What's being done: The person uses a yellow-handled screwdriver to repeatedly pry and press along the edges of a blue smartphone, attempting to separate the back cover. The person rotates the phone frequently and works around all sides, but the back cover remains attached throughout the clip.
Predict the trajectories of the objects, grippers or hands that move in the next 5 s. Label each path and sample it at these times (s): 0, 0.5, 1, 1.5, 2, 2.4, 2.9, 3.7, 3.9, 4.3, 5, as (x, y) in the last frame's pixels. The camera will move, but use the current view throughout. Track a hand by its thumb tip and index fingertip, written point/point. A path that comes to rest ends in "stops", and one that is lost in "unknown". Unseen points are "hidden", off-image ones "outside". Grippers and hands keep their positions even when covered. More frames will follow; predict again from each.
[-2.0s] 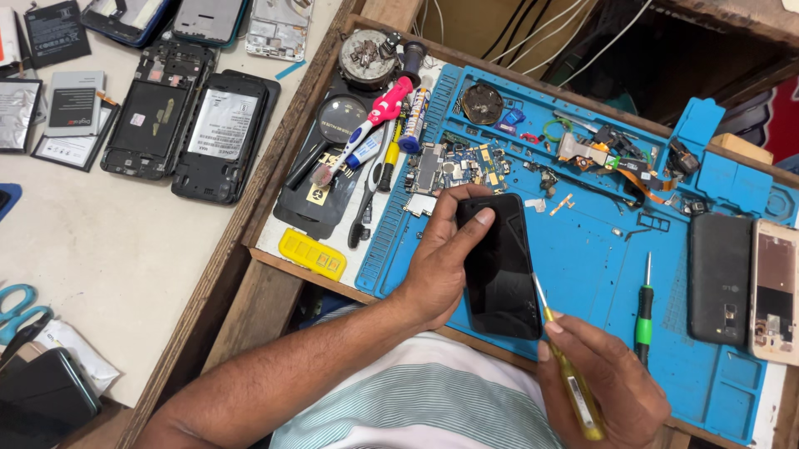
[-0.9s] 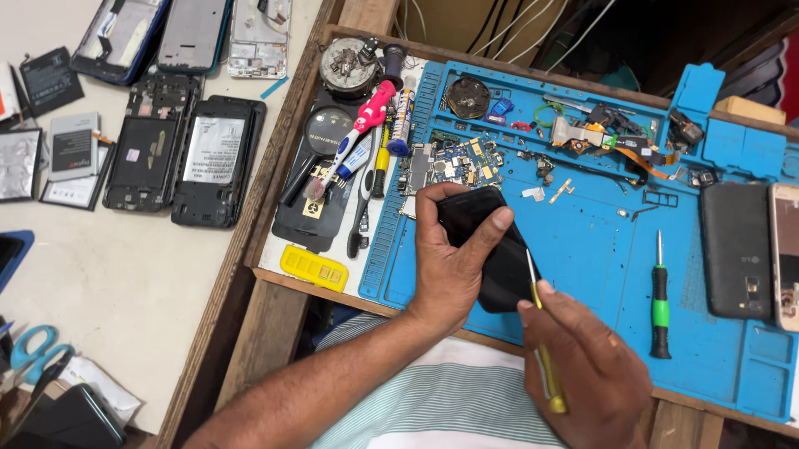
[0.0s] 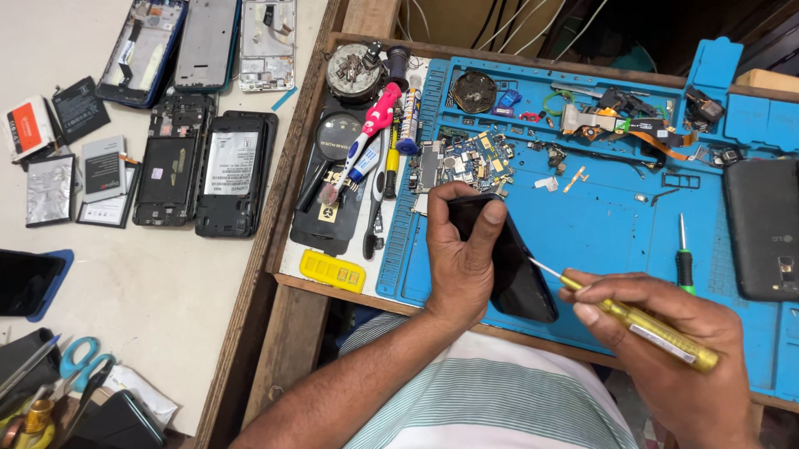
blue smartphone: (506, 259) (496, 256) (503, 271) (519, 286) (498, 270) (499, 262) (504, 267) (505, 276) (502, 274) (509, 299) (518, 293)
yellow-handled screwdriver: (624, 314) (544, 359) (588, 341) (575, 396) (581, 358) (544, 346) (557, 354) (564, 365) (556, 387) (649, 351) (562, 265)
left hand: (494, 212)/(475, 195) (489, 218)/(472, 201) (495, 224)/(483, 203) (555, 302)/(514, 228) (540, 274)/(491, 210) (547, 267)/(485, 206) (549, 279)/(488, 218) (543, 298)/(500, 224) (544, 290)/(492, 228) (537, 311)/(510, 236) (556, 309)/(520, 234)
right hand: (587, 318)/(583, 302) (527, 325)/(531, 324) (547, 324)/(550, 303) (550, 371)/(549, 355) (553, 343)/(562, 318) (535, 297)/(532, 294) (549, 307)/(548, 303) (549, 334)/(557, 324) (552, 379)/(560, 354) (620, 316)/(638, 304) (570, 284)/(569, 255)

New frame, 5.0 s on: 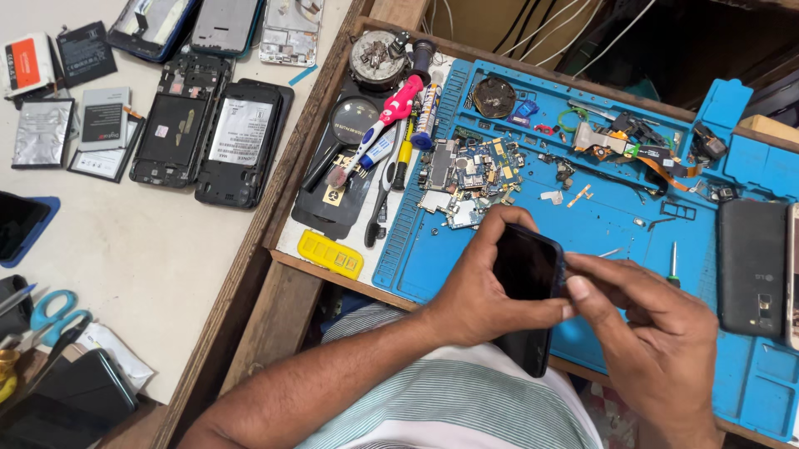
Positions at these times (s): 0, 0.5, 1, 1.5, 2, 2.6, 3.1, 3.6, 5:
blue smartphone: (527, 293) (530, 293) (544, 300) (488, 289) (476, 295) (493, 250) (544, 243) (543, 240) (563, 312)
yellow-handled screwdriver: (584, 261) (584, 261) (584, 261) (584, 261) (584, 261) (584, 261) (584, 261) (584, 261) (584, 362)
left hand: (564, 312)/(536, 234) (573, 314)/(542, 232) (578, 347)/(560, 252) (473, 191)/(530, 223) (464, 191)/(515, 234) (446, 168)/(481, 166) (487, 143)/(526, 190) (481, 162)/(525, 160) (553, 327)/(586, 295)
right hand: (580, 290)/(582, 261) (586, 280)/(586, 266) (595, 313)/(600, 277) (543, 322)/(538, 286) (505, 336)/(523, 283) (520, 322)/(520, 278) (588, 320)/(570, 279) (591, 306)/(574, 276) (573, 324)/(589, 299)

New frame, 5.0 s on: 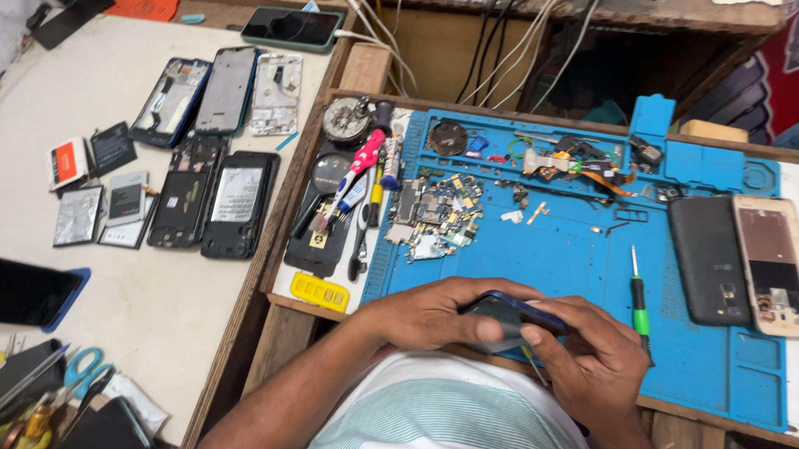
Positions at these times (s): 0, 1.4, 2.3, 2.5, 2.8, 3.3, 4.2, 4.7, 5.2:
blue smartphone: (512, 318) (441, 302) (457, 327) (464, 333) (471, 346) (465, 329) (480, 333) (484, 353) (470, 352)
yellow-handled screwdriver: (532, 360) (558, 346) (591, 378) (607, 384) (621, 383) (575, 393) (530, 393) (601, 408) (583, 406)
left hand: (496, 329)/(532, 301) (469, 396)/(477, 277) (478, 417)/(487, 304) (484, 420)/(494, 315) (487, 419)/(502, 332) (492, 390)/(494, 308) (499, 375)/(499, 300) (500, 393)/(508, 325) outside/(501, 334)
right hand: (525, 329)/(535, 304) (586, 366)/(574, 338) (655, 402)/(621, 374) (654, 392)/(622, 370) (653, 401)/(606, 374) (623, 414)/(601, 394) (545, 406)/(543, 373) (617, 447)/(594, 411) (562, 431)/(540, 397)

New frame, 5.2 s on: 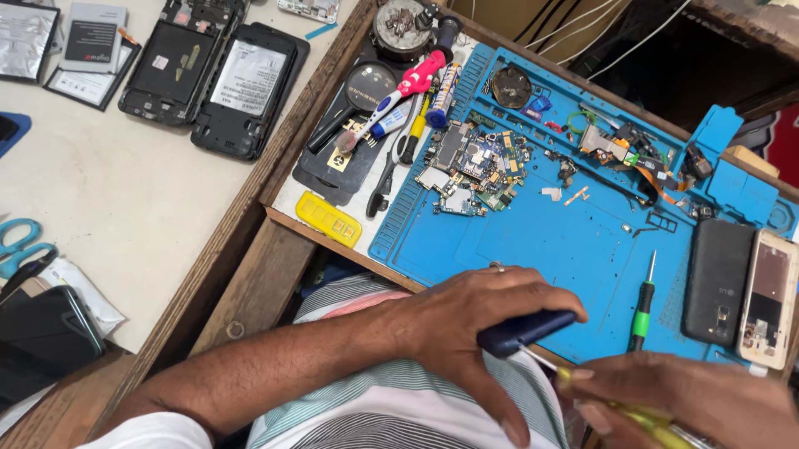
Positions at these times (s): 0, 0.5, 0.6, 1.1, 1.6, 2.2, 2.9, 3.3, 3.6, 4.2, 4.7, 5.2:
blue smartphone: (526, 332) (526, 319) (530, 319) (507, 292) (517, 308) (528, 340) (489, 244) (519, 228) (584, 252) (564, 298) (555, 303) (564, 320)
yellow-handled screwdriver: (605, 399) (528, 358) (534, 360) (585, 394) (576, 367) (616, 391) (591, 332) (548, 267) stops
left hand: (512, 436)/(567, 321) (539, 391)/(564, 290) (542, 392)/(564, 287) (525, 398)/(547, 275) (524, 413)/(559, 289) (526, 428)/(569, 323) (479, 195)/(518, 161) (492, 158)/(504, 149) (565, 245)/(537, 192) (584, 326)/(585, 261) (552, 274)/(579, 303) (578, 313)/(584, 269)
right hand: (575, 416)/(559, 380) (530, 399)/(552, 384) (525, 392)/(553, 382) (589, 407)/(565, 383) (588, 400)/(583, 367) (630, 404)/(612, 374) (571, 306)/(585, 299) (596, 302)/(588, 266) (647, 321)/(648, 238) (631, 305)/(587, 268) (643, 293)/(625, 234) (630, 294)/(617, 261)

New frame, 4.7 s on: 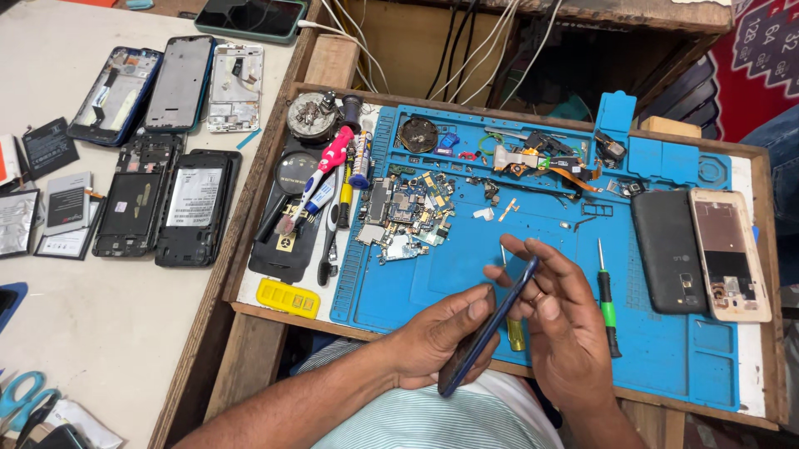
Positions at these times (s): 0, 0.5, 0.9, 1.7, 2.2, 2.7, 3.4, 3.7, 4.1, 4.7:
blue smartphone: (489, 326) (505, 339) (499, 336) (443, 329) (358, 239) (442, 274) (429, 280) (432, 275) (448, 285) (440, 286)
left hand: (472, 301)/(521, 318) (503, 330)/(524, 284) (500, 362)/(525, 301) (448, 410)/(447, 273) (392, 260)/(307, 178) (455, 284)/(395, 205) (412, 236)/(394, 198) (417, 246)/(391, 202) (436, 252)/(426, 214) (474, 352)/(455, 252)
right hand: (551, 297)/(534, 245) (547, 300)/(535, 272) (541, 289)/(529, 269) (426, 397)/(454, 294) (558, 281)/(550, 252) (477, 332)/(472, 293) (477, 338)/(459, 314) (475, 346)/(464, 304) (468, 359)/(456, 307) (472, 338)/(480, 304)

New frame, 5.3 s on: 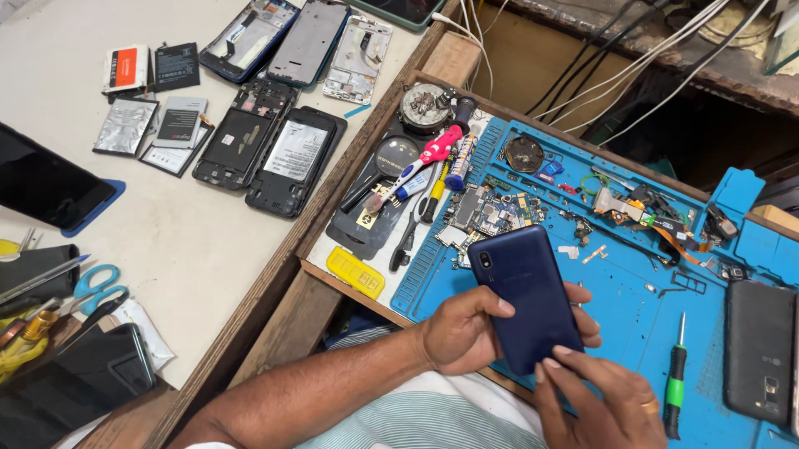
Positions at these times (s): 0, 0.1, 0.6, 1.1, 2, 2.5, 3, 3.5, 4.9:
blue smartphone: (527, 299) (526, 305) (539, 368) (545, 384) (541, 390) (542, 387) (560, 335) (571, 320) (567, 339)
left hand: (501, 311)/(574, 302) (506, 310)/(577, 311) (541, 393)/(587, 362) (557, 394)/(589, 358) (553, 397)/(586, 361) (545, 404)/(577, 359) (534, 350)/(568, 269) (558, 388)/(558, 280) (576, 373)/(591, 311)
right hand: (547, 365)/(554, 367) (559, 367)/(570, 366) (591, 388)/(625, 381) (562, 406)/(611, 401) (551, 425)/(609, 420) (536, 415)/(603, 427) (545, 405)/(619, 351) (613, 365)/(637, 329) (618, 344)/(632, 302)

